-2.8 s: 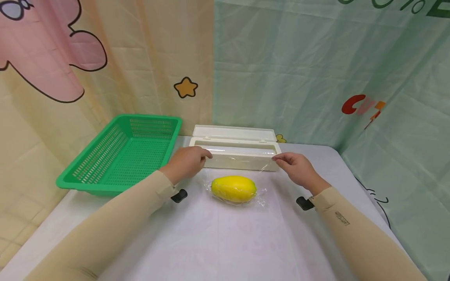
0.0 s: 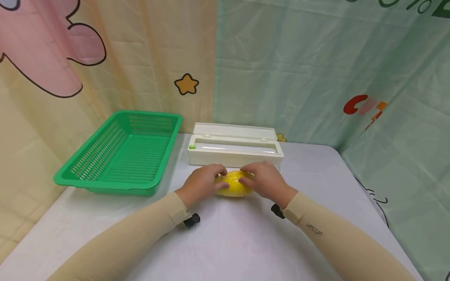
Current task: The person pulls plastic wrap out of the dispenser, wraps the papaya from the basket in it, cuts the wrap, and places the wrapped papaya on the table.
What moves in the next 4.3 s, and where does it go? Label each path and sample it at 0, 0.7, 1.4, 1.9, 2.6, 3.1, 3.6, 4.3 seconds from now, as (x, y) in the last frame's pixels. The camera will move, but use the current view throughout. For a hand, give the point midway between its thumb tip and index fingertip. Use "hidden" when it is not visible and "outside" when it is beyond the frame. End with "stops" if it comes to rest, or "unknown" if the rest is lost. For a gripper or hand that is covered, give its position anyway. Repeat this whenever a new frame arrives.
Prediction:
right hand: (239, 177) (241, 175) (247, 173) (247, 185) (245, 189) (246, 189) (246, 189) (250, 183)

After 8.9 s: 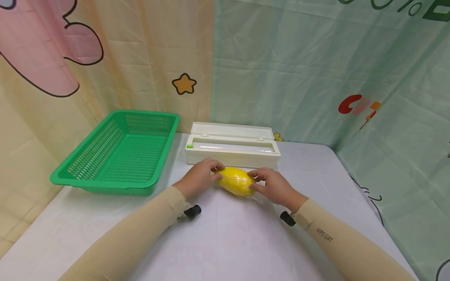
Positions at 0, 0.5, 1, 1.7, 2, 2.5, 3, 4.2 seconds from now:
yellow papaya: (236, 181) (236, 183) (238, 183) (237, 184) (234, 189) (234, 194) (234, 192) (235, 188)
clear plastic wrap sheet: (238, 183) (239, 187) (239, 185) (240, 187) (235, 191) (234, 198) (234, 196) (235, 192)
left hand: (222, 174) (222, 176) (230, 180) (230, 178) (232, 180) (235, 183) (231, 190) (230, 212)
right hand: (247, 182) (243, 187) (241, 185) (241, 186) (239, 189) (236, 193) (235, 191) (233, 189)

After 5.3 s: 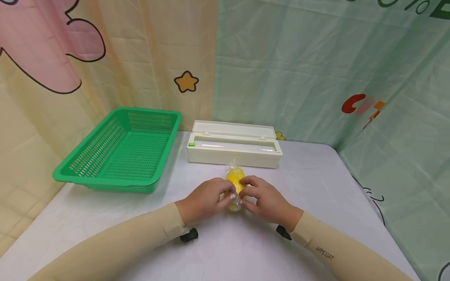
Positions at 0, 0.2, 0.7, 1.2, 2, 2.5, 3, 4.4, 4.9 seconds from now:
left hand: (232, 199) (234, 200) (235, 198) (234, 194) (236, 193) (232, 184) stops
right hand: (239, 204) (240, 202) (239, 197) (239, 196) (237, 193) (236, 190) (237, 186) stops

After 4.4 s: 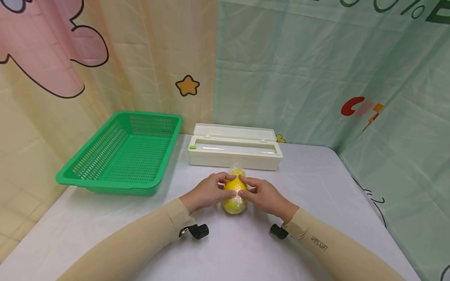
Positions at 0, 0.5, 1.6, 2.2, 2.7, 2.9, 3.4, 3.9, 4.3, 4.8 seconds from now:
yellow papaya: (235, 193) (235, 193) (235, 206) stops
clear plastic wrap sheet: (236, 192) (235, 192) (236, 204) (236, 204) (236, 204) (236, 203) (236, 204) stops
right hand: (238, 186) (237, 185) (237, 197) (237, 197) (239, 179) (237, 177) (234, 179) (234, 180) (233, 179) (235, 183)

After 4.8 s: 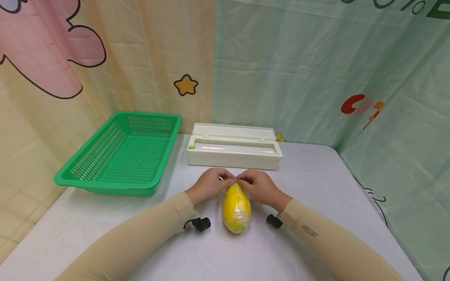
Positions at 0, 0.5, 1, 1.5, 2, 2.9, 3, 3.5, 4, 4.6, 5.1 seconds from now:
left hand: (234, 182) (234, 185) (235, 200) (235, 201) (233, 200) (236, 202) (236, 203) (234, 202) (229, 202) (236, 204) (230, 198)
right hand: (234, 183) (235, 190) (234, 192) (235, 193) (235, 200) (235, 200) (235, 200) (238, 202) (239, 208) (235, 208) (239, 201)

